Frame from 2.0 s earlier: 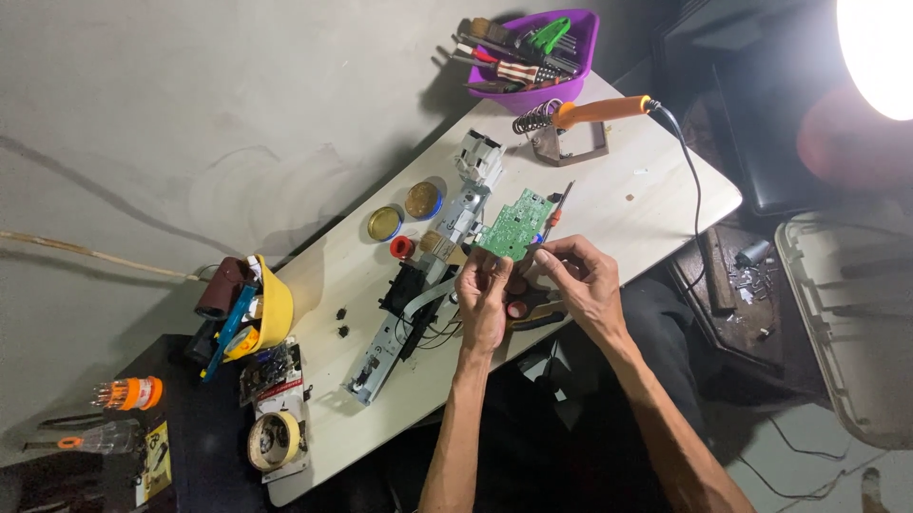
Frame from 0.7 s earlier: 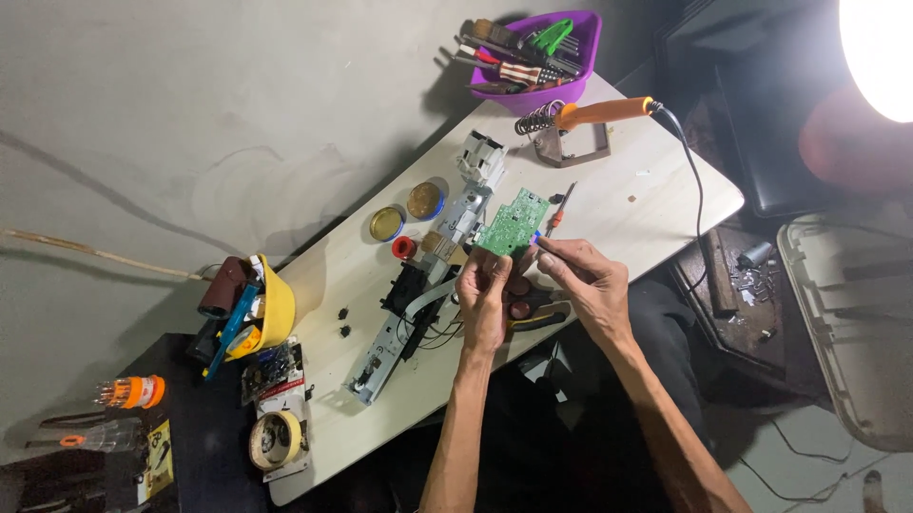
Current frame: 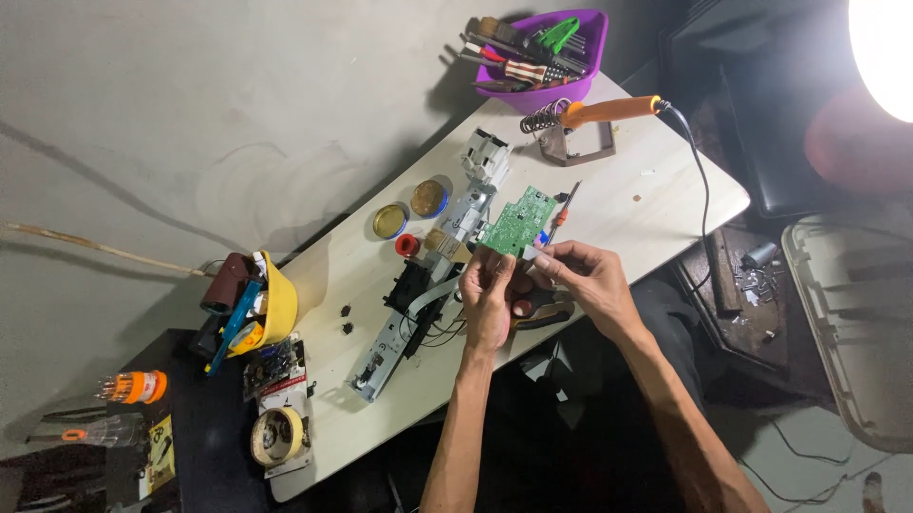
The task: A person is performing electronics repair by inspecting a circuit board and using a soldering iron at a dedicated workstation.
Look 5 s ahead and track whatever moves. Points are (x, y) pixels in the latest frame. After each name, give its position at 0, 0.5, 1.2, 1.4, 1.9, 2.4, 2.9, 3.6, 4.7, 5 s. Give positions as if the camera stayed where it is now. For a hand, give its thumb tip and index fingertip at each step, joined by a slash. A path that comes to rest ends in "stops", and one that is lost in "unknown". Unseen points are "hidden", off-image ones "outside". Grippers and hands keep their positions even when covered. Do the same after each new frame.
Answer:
right hand: (535, 261)/(536, 256) (535, 255)/(533, 266) (540, 250)/(539, 255) (544, 249)/(543, 254) (536, 249)/(536, 256) (541, 249)/(538, 252) (537, 249)/(538, 258) (538, 250)/(538, 257) (537, 251)/(537, 258) (547, 239)/(544, 243)

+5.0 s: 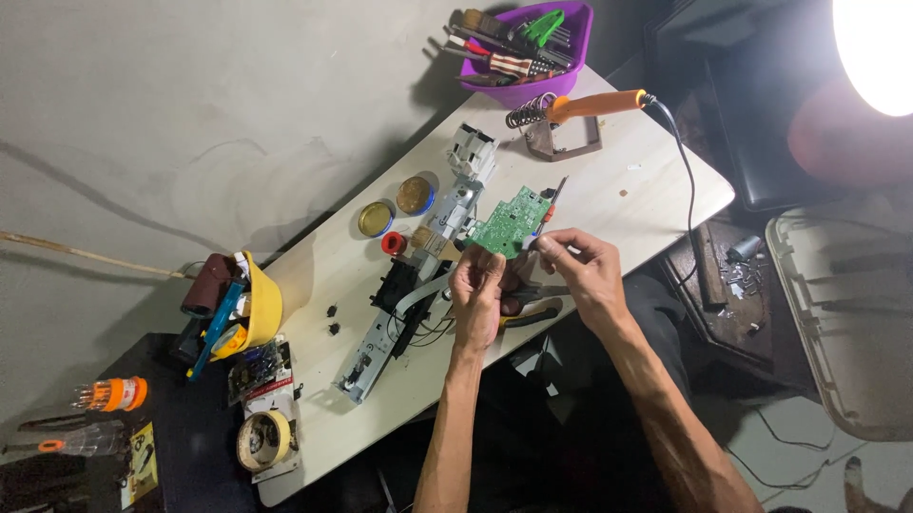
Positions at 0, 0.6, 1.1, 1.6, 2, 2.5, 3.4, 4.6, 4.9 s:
left hand: (505, 258)/(495, 234) (502, 254)/(492, 232) (497, 254)/(492, 235) (508, 257)/(494, 233) (498, 257)/(492, 239) (506, 262)/(494, 239) (503, 251)/(497, 234) (495, 254)/(489, 237) (496, 267)/(479, 248)

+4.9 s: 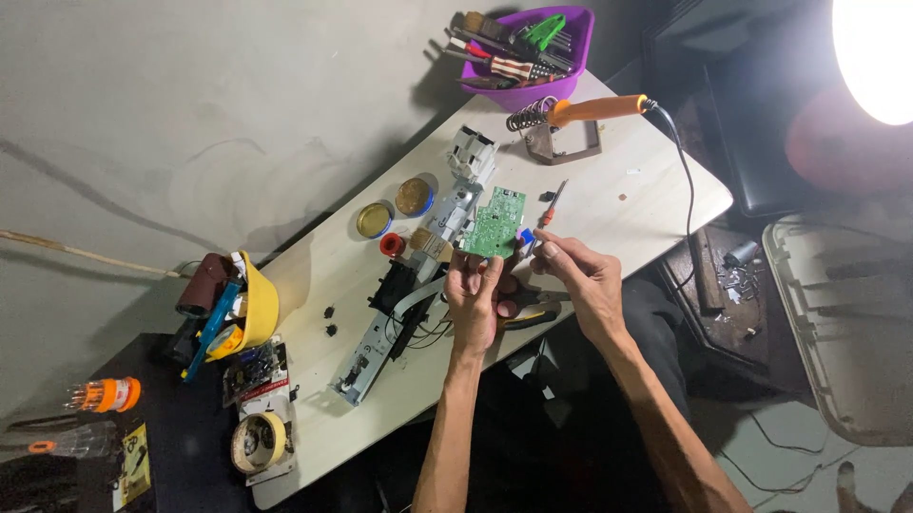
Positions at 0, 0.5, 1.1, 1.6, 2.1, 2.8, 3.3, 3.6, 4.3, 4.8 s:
left hand: (495, 269)/(478, 249) (507, 256)/(490, 237) (495, 251)/(496, 244) (495, 253)/(502, 258) stops
right hand: (547, 248)/(539, 232) (537, 251)/(539, 225) (523, 254)/(526, 249) (525, 250)/(523, 247) (524, 250)/(522, 247) (530, 248)/(529, 248) stops

